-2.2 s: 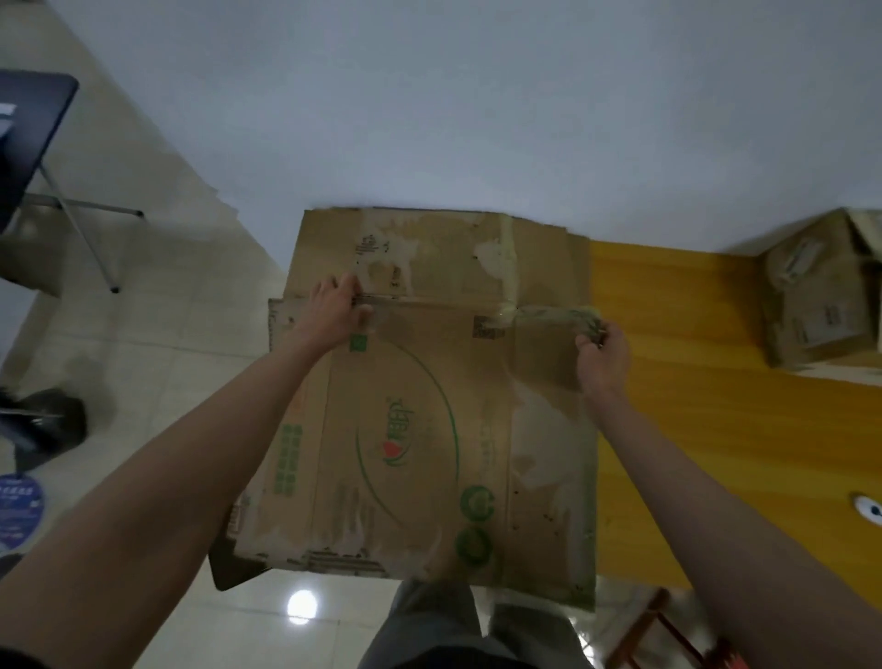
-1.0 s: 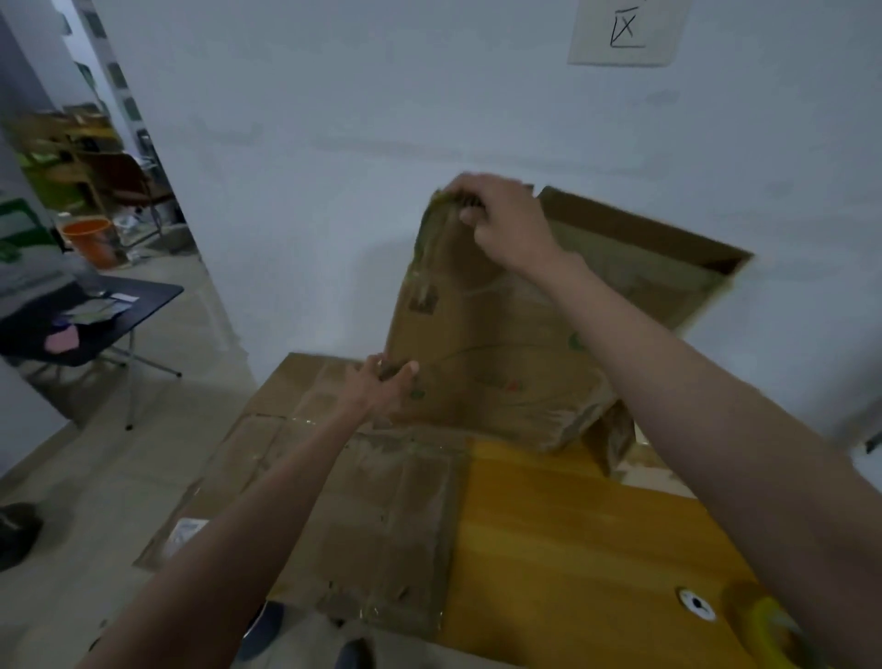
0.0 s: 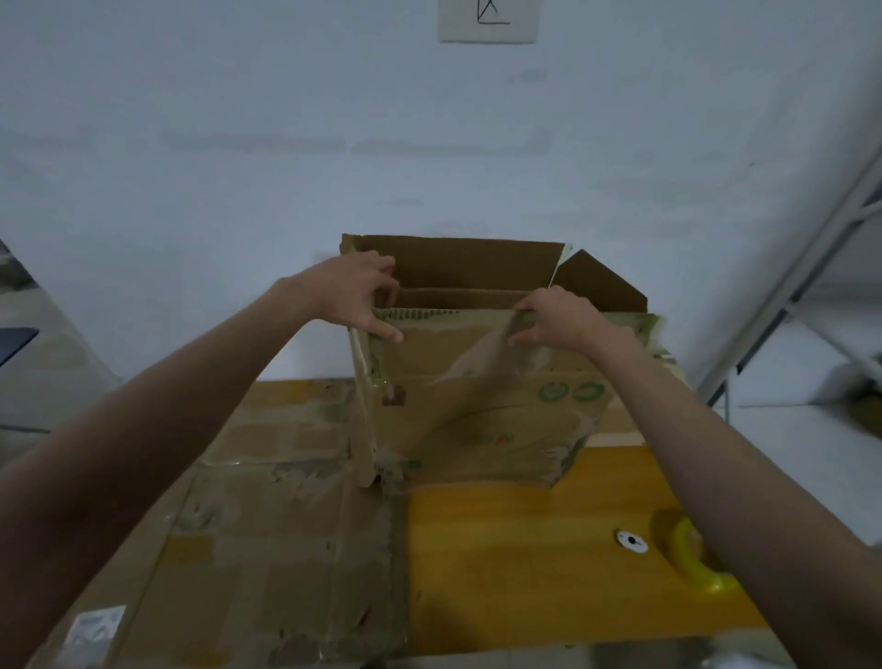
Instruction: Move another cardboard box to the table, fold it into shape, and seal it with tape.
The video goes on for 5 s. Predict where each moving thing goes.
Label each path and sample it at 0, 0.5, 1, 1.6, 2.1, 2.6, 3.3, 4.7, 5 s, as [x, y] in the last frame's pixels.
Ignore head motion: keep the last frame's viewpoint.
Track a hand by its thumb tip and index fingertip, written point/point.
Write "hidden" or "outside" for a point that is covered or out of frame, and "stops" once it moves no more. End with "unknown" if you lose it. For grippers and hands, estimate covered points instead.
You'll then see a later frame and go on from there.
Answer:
large brown cardboard box with green print: [489, 370] [486, 367] [486, 376] [481, 366] [474, 354] [461, 355] [450, 360] [453, 363] [452, 367]
left hand: [406, 336]/[381, 307] [383, 300]/[370, 315] [395, 326]/[368, 291] [384, 300]/[379, 244] [391, 218]/[376, 218] [370, 253]/[372, 232] [380, 302]/[378, 240] [374, 240]/[372, 234] [392, 273]/[377, 272]
right hand: [502, 342]/[513, 313] [550, 344]/[553, 320] [577, 376]/[619, 315] [571, 368]/[623, 312] [564, 347]/[574, 326] [542, 349]/[571, 324] [527, 361]/[556, 330] [484, 325]/[485, 312] [504, 332]/[513, 316]

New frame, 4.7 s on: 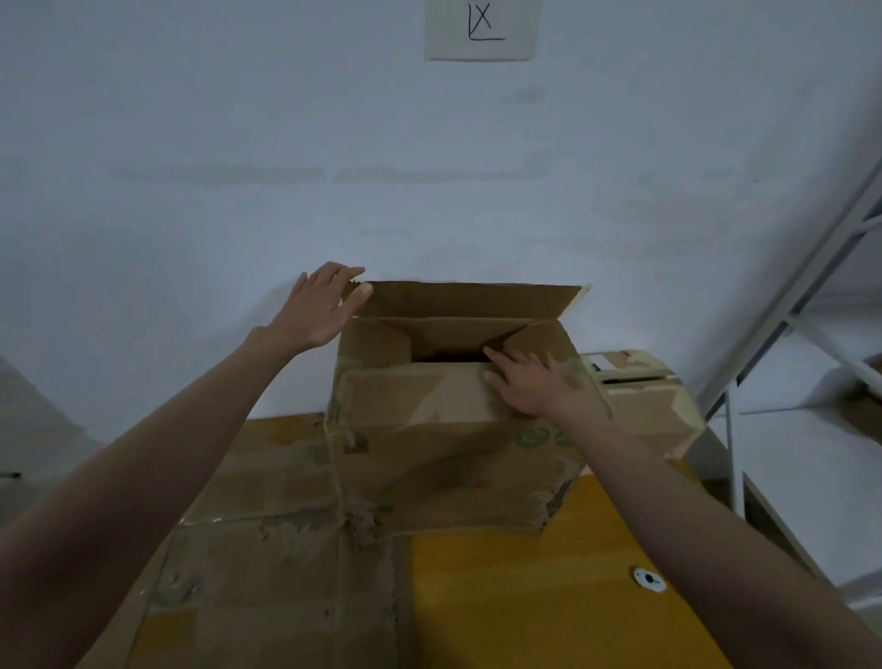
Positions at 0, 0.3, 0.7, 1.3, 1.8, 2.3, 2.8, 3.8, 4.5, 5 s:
large brown cardboard box with green print: [458, 414] [456, 419] [454, 416] [456, 416] [443, 444] [489, 455] [498, 452] [469, 444] [478, 423] [497, 449]
left hand: [364, 284]/[360, 273] [386, 320]/[367, 314] [389, 351]/[373, 356] [431, 349]/[436, 325] [420, 391]/[402, 368] [475, 424]/[427, 401] [480, 419]/[437, 401] [442, 431]/[419, 422] [466, 418]/[412, 392] [488, 449]/[440, 412]
right hand: [489, 370]/[488, 351] [512, 377]/[518, 356] [553, 398]/[569, 391] [518, 425]/[582, 415] [507, 406]/[534, 381] [550, 404]/[554, 377] [554, 390]/[553, 368] [512, 388]/[512, 364] [528, 383]/[529, 359] [549, 428]/[551, 406]

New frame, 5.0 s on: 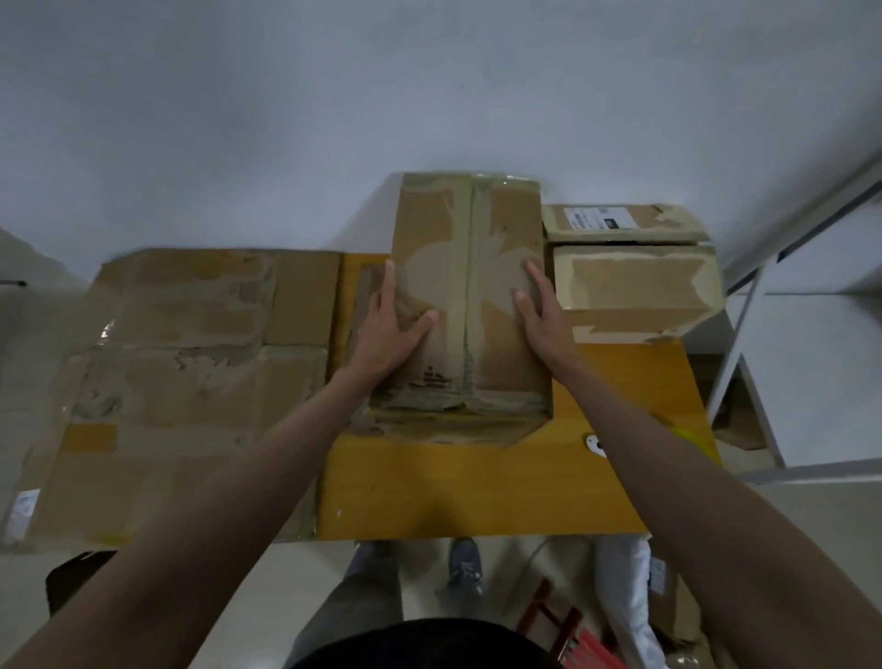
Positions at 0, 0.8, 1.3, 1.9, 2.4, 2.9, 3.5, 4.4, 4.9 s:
yellow roll of packing tape: [693, 444] [693, 444] [693, 444] [682, 462] [683, 437] [676, 363] [555, 311] [475, 222] [467, 208]
left hand: [440, 312]/[390, 262] [468, 291]/[447, 232] [676, 405]/[678, 353] [607, 451]/[606, 413] [649, 405]/[681, 375] [670, 325]/[676, 321] [487, 211]/[495, 199] [451, 153]/[455, 130] [449, 157]/[457, 145]
right hand: [520, 294]/[531, 268] [521, 287]/[539, 244] [721, 420]/[748, 385] [675, 492]/[666, 468] [682, 471]/[688, 441] [709, 398]/[704, 392] [573, 279]/[572, 275] [448, 199]/[467, 205] [441, 175]/[452, 195]

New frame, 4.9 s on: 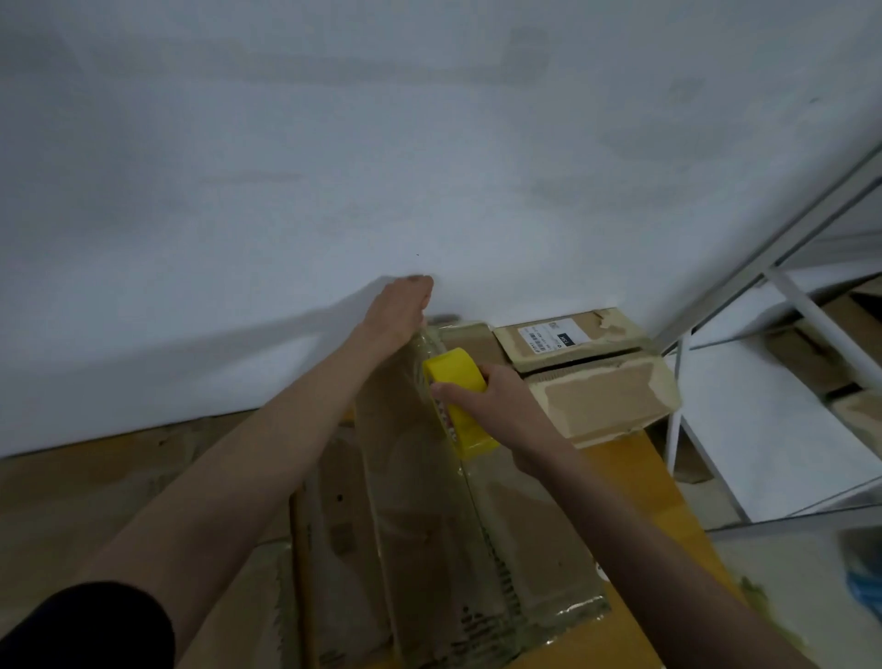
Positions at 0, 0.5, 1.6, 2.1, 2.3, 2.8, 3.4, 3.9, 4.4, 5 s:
yellow roll of packing tape: [462, 401] [459, 404] [496, 532] [510, 538] [510, 541] [502, 535] [552, 651] [545, 636] [559, 587] [550, 632]
left hand: [411, 318]/[420, 308] [415, 328]/[414, 336] [419, 374]/[436, 346] [436, 435]/[455, 390] [438, 469]/[462, 420] [445, 500]/[468, 447] [450, 521]/[476, 459] [462, 568]/[488, 495] [470, 516]/[492, 454] [469, 517]/[492, 453]
right hand: [433, 381]/[445, 393] [434, 386]/[444, 395] [461, 496]/[498, 443] [471, 503]/[507, 452] [473, 507]/[506, 454] [493, 566]/[528, 520] [526, 612]/[567, 560] [524, 634]/[563, 568] [541, 582]/[582, 535] [527, 602]/[559, 562]

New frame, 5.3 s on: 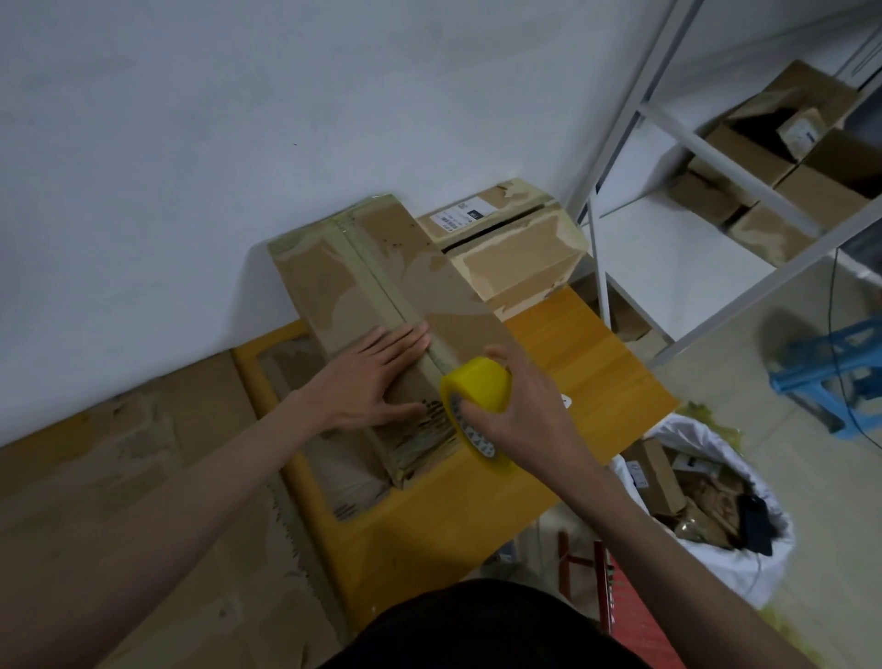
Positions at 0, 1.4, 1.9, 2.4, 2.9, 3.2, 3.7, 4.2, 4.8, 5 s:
yellow roll of packing tape: [481, 408] [509, 459] [495, 457] stops
small white oval cutter: [565, 401] [565, 401] [559, 407] [553, 412] [564, 381] [535, 375] [506, 397] [504, 408] [496, 420] [495, 427]
left hand: [425, 406]/[427, 331] [455, 423]/[451, 344] [453, 421]/[452, 345] [454, 430]/[450, 351] [455, 428]/[452, 349] [459, 421]/[448, 361] [470, 457]/[462, 433] [503, 453]/[457, 449] [503, 459]/[437, 438] [504, 459]/[437, 438]
right hand: [455, 397]/[482, 343] [496, 483]/[524, 470] [537, 396]/[530, 420] [564, 410]/[552, 403] [551, 388]/[551, 387] [529, 377]/[523, 366] [500, 400]/[489, 395] [499, 405]/[479, 399] [491, 423]/[488, 420] [491, 427]/[488, 426]

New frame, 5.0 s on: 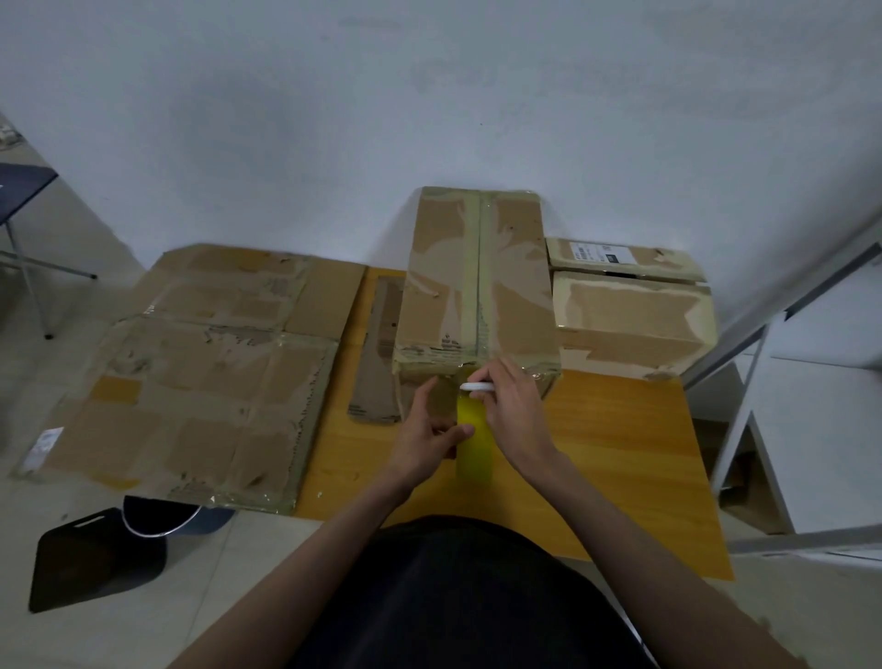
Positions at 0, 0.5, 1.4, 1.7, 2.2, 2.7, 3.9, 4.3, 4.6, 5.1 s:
yellow roll of packing tape: [474, 437] [476, 436] [476, 434] [473, 435] [470, 439] [467, 440] [546, 476] [546, 479] [512, 485] [486, 457]
small white oval cutter: [477, 388] [485, 384] [542, 398] [559, 464] hidden hidden hidden hidden [554, 477] [554, 477]
left hand: [471, 424]/[435, 376] [474, 423]/[436, 375] [473, 420]/[433, 372] [472, 419]/[431, 371] [471, 419]/[428, 376] [471, 422]/[434, 379] [543, 433]/[546, 440] [538, 424]/[538, 427] [499, 457]/[491, 456] [414, 489]/[378, 446]
right hand: [478, 391]/[474, 387] [486, 388]/[482, 384] [541, 400]/[538, 399] [564, 463]/[564, 457] [525, 412]/[518, 408] [472, 394]/[473, 395] [538, 456]/[566, 434] [560, 467]/[568, 470] [518, 483]/[525, 486] [477, 467]/[473, 464]

